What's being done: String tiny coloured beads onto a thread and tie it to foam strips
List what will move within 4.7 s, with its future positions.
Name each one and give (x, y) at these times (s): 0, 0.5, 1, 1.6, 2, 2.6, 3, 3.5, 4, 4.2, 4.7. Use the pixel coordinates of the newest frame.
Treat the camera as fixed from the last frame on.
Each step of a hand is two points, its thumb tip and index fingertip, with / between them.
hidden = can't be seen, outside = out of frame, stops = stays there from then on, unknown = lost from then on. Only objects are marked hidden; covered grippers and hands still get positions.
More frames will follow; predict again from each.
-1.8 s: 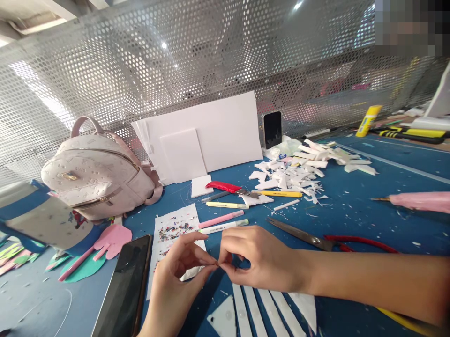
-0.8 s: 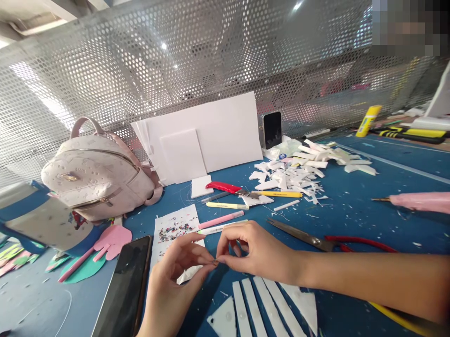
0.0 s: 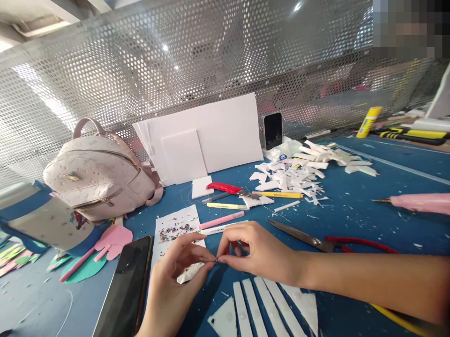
thin clear thread: (216, 260) (217, 258) (215, 254) (210, 251) (212, 252) (211, 255) (214, 259) (215, 260) (217, 256) (217, 257) (218, 259)
left hand: (212, 260)/(204, 241) (209, 259)/(203, 239) (204, 254)/(196, 234) (203, 247)/(190, 226) (206, 246)/(191, 228) (208, 247)/(192, 228) (210, 249)/(193, 231) (209, 251)/(191, 235) (207, 257)/(195, 240) (210, 259)/(197, 241) (212, 262)/(200, 243)
right hand: (221, 260)/(223, 261) (222, 261)/(224, 262) (222, 252)/(218, 261) (223, 250)/(209, 253) (224, 249)/(214, 255) (225, 253)/(216, 259) (218, 262)/(217, 262) (219, 260)/(218, 258) (225, 251)/(227, 253) (227, 255)/(228, 256) (226, 259)/(228, 258)

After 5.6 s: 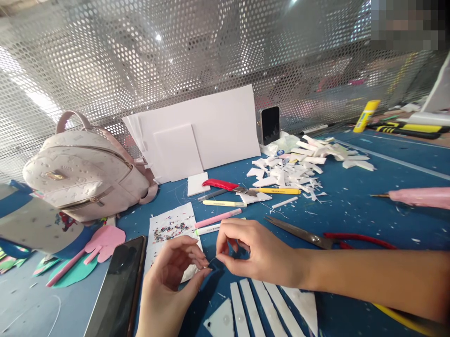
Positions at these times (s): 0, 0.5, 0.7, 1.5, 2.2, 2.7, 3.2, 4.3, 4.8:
thin clear thread: (213, 260) (213, 260) (213, 260) (214, 260) (213, 260) (215, 271) (219, 276) (212, 263) (213, 253)
left hand: (207, 264)/(196, 244) (205, 265)/(195, 245) (205, 264)/(195, 244) (206, 264)/(197, 244) (207, 263)/(197, 244) (212, 266)/(199, 244) (218, 273)/(206, 245) (197, 268)/(201, 279) (178, 236)/(184, 237)
right hand: (221, 258)/(224, 258) (222, 258)/(225, 257) (223, 261)/(226, 260) (223, 260)/(227, 259) (223, 260)/(226, 260) (221, 272)/(221, 271) (225, 272)/(221, 274) (219, 258)/(217, 262) (221, 250)/(221, 253)

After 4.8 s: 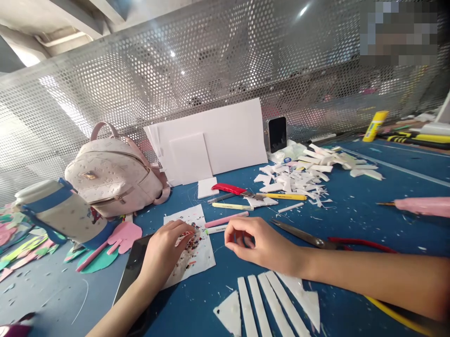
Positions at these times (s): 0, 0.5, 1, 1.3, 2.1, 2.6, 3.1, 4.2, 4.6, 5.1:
thin clear thread: (223, 248) (223, 250) (221, 243) (220, 241) (220, 241) (223, 255) (221, 252) (223, 259) (223, 256) (221, 248)
left hand: (190, 233)/(195, 235) (191, 230)/(194, 235) (207, 243)/(205, 243) (209, 246)/(206, 245) (208, 246)/(207, 245) (211, 255)/(216, 260) (210, 254)/(217, 247) (218, 274)/(230, 280) (200, 245)/(205, 250) (210, 251)/(211, 255)
right hand: (230, 245)/(230, 248) (230, 247)/(230, 250) (233, 245)/(235, 246) (233, 241)/(235, 244) (233, 242)/(234, 245) (233, 255)/(233, 255) (233, 254)/(231, 254) (232, 257)/(226, 262) (229, 253)/(226, 257) (231, 241)/(231, 245)

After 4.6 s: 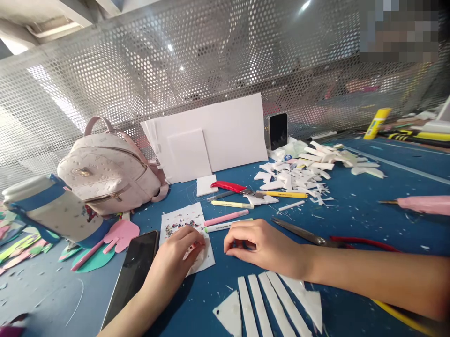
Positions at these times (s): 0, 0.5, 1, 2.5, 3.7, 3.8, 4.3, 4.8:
tiny coloured bead: hidden (214, 252) (220, 257) (223, 264) hidden hidden hidden hidden
left hand: (199, 243)/(205, 248) (210, 250)/(211, 255) (218, 255)/(211, 242) (223, 259)/(214, 242) (166, 225)/(168, 227) (166, 225)/(168, 227) stops
right hand: (229, 253)/(226, 256) (231, 241)/(232, 244) (233, 245)/(234, 247) (232, 263)/(226, 261) (232, 249)/(232, 254) stops

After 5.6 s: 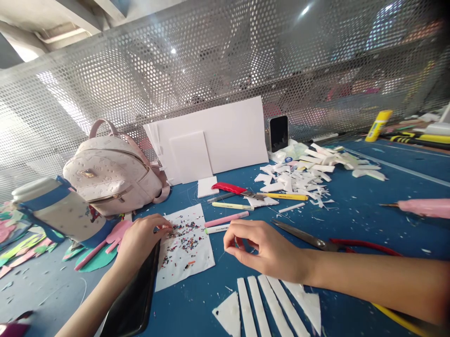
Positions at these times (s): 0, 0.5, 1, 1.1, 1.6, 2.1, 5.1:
thin clear thread: (222, 255) (222, 254) (222, 255) (222, 255) (221, 255) (221, 256) (223, 245)
right hand: (232, 249)/(231, 255) (231, 250)/(231, 255) (231, 250)/(230, 255) (231, 250)/(230, 255) (230, 249)/(230, 254) (230, 250)/(230, 254) (230, 243)/(229, 245)

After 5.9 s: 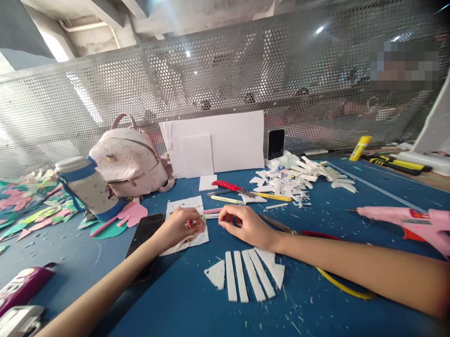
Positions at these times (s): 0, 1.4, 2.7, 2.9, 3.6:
thin clear thread: (217, 224) (218, 231) (218, 232) (218, 233) (217, 242)
left hand: (201, 226)/(203, 233) (212, 236)/(205, 219) (211, 237)/(209, 218) (210, 237)/(209, 219) (215, 239)/(212, 222)
right hand: (223, 223)/(222, 225) (227, 228)/(227, 231) (226, 230)/(226, 232) (225, 232)/(226, 236) (222, 242)/(218, 243)

